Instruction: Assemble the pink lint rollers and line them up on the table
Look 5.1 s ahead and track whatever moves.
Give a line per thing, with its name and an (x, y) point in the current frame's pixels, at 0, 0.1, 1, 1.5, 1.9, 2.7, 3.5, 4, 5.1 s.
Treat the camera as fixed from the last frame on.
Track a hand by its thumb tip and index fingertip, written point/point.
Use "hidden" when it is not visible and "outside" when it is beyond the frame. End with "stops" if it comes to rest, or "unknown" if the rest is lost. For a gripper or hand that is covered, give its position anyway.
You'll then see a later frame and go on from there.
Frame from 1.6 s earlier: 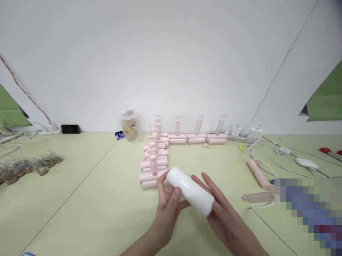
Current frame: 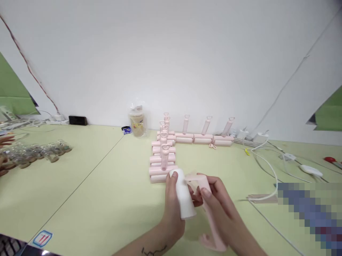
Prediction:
white adhesive roll: (183, 195) (184, 197) (192, 202) (192, 202) (188, 198) (193, 204) (192, 227) (189, 231) (190, 200)
pink lint roller frame: (209, 212) (203, 210) (206, 206) (219, 220) (206, 214) (211, 215) (207, 233) (205, 235) (203, 202)
left hand: (176, 172)/(188, 180) (176, 172)/(190, 179) (204, 189)/(192, 176) (199, 184)/(193, 182) (185, 176)/(187, 182) (212, 199)/(198, 182) (198, 253)/(198, 230) outside/(191, 234) (207, 205)/(200, 189)
right hand: (203, 184)/(199, 184) (200, 187)/(196, 184) (204, 181)/(203, 166) (219, 191)/(214, 191) (210, 187)/(207, 182) (210, 183)/(208, 182) (215, 242)/(205, 240) (214, 244)/(204, 243) (208, 223)/(201, 191)

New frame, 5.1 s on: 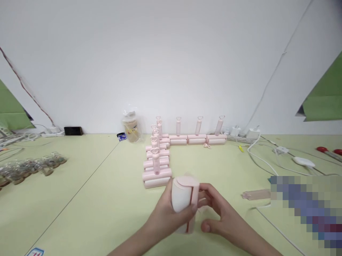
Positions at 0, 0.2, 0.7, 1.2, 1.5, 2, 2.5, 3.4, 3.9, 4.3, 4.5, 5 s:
white adhesive roll: (181, 203) (193, 197) (213, 183) (198, 207) (198, 208) (198, 214) stops
pink lint roller frame: (193, 203) (203, 191) (222, 176) (201, 195) (201, 197) (199, 204) stops
clear roller cover: hidden hidden (200, 198) (198, 213) (197, 214) (197, 217) (197, 218) (197, 219) (197, 219) stops
translucent pink handle tube: (256, 195) (256, 195) (256, 195) (256, 195) (256, 195) (256, 195) (231, 183) (198, 196) (200, 197) (201, 196) (201, 196) (197, 199)
left hand: (197, 206)/(190, 190) (200, 193)/(195, 177) (202, 218)/(202, 192) (190, 221)/(185, 191) (190, 221)/(186, 196) (187, 220)/(188, 193) (187, 220)/(186, 191) (188, 221)/(185, 190) (189, 221)/(187, 192) stops
right hand: (197, 225)/(192, 193) (204, 203)/(199, 183) (222, 180)/(219, 170) (205, 200)/(200, 190) (204, 203)/(197, 195) (222, 198)/(208, 184) (236, 186)/(227, 178) (207, 197)/(198, 208) (213, 196)/(196, 205) (214, 196)/(196, 206) (211, 199)/(199, 203) (201, 179)/(204, 188)

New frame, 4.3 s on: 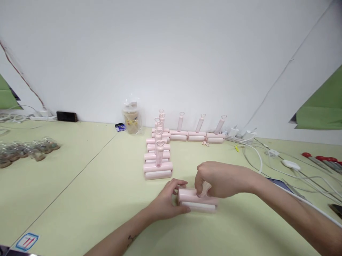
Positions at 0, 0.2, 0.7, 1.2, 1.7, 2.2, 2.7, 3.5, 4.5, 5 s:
white adhesive roll: (198, 206) (198, 207) (198, 208) (194, 207) (198, 208) (197, 209) (195, 210) (204, 210) (206, 209) (207, 211)
pink lint roller frame: (198, 197) (198, 197) (198, 198) (194, 198) (198, 200) (197, 201) (196, 201) (199, 199) (207, 203) (206, 205)
clear roller cover: (199, 210) (198, 211) (198, 212) (195, 211) (198, 214) (197, 214) (194, 214) (200, 214) (206, 213) (207, 214)
translucent pink handle tube: (205, 189) (206, 189) (204, 191) (201, 191) (200, 190) (205, 192) (201, 189) (207, 190) (215, 192) (213, 190)
pink heart-shaped handle cap: (206, 143) (206, 143) (206, 143) (206, 143) (206, 143) (206, 143) (205, 141) (214, 149) (214, 176) (214, 177)
left hand: (188, 212)/(187, 185) (188, 213)/(187, 185) (189, 214)/(187, 186) (189, 214)/(188, 187) (189, 214)/(187, 187) (185, 215)/(187, 187) (184, 218)/(185, 189) (201, 213)/(187, 168) (196, 165)/(216, 186) (224, 175)/(217, 190)
right hand: (216, 190)/(197, 198) (213, 192)/(200, 195) (205, 173)/(208, 181) (198, 175)/(209, 192) (196, 182)/(209, 190) (200, 188)/(195, 189) (201, 144)/(202, 140) (208, 148)/(209, 147) (211, 182)/(210, 183) (214, 187)/(210, 186)

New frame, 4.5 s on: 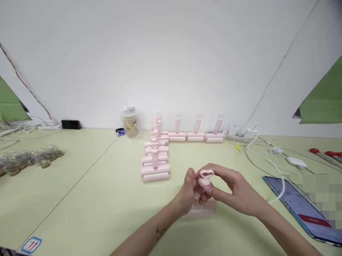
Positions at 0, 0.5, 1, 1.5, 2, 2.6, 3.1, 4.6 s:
white adhesive roll: (199, 211) (199, 213) (199, 215) (201, 214) (199, 214) (199, 218) (196, 214) (178, 147)
pink lint roller frame: (200, 205) (200, 205) (203, 209) (202, 208) (199, 210) (204, 221) (197, 213) (177, 141)
clear roller cover: (198, 215) (200, 216) (199, 219) (200, 219) (198, 219) (199, 225) (197, 220) (178, 149)
translucent pink handle tube: (202, 193) (202, 192) (202, 193) hidden hidden (201, 193) (199, 191) (180, 133)
pink heart-shaped handle cap: (206, 177) (206, 178) (208, 180) (206, 175) (206, 176) (205, 178) (203, 176) (182, 123)
left hand: (189, 166)/(210, 187) (216, 176)/(211, 191) (200, 181)/(208, 197) (208, 172)/(206, 184) (208, 176)/(205, 178) (196, 173)/(207, 187) (196, 170)/(213, 196) (149, 179)/(141, 157)
right hand: (203, 183)/(201, 185) (207, 188)/(202, 187) (202, 182)/(198, 182) (196, 178)/(179, 177) (195, 185)/(187, 189) (197, 179)/(191, 173) (196, 218)/(197, 169) (197, 136)/(198, 132)

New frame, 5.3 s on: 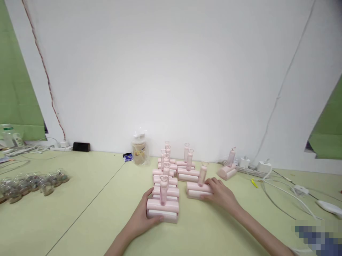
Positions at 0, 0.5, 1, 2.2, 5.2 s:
pink lint roller: (200, 188) (195, 182) stops
pink lint roller: (228, 170) (227, 171) (225, 172) (198, 201) (202, 203)
pink lint roller: (162, 208) (163, 208) (162, 208) (168, 195) (168, 195)
left hand: (159, 216)/(152, 189) (159, 216)/(152, 189) (159, 217)/(155, 191) (146, 169)/(147, 166) unknown

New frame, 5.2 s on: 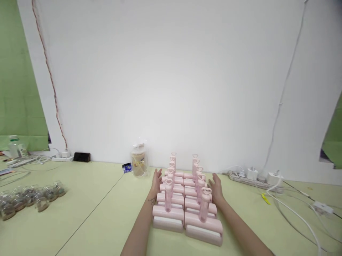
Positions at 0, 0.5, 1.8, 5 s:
pink lint roller: (168, 215) (170, 216) outside outside
clear roller cover: hidden (168, 227) (184, 241) (185, 250)
right hand: (208, 172)/(208, 170) (239, 250)/(232, 232) outside unknown

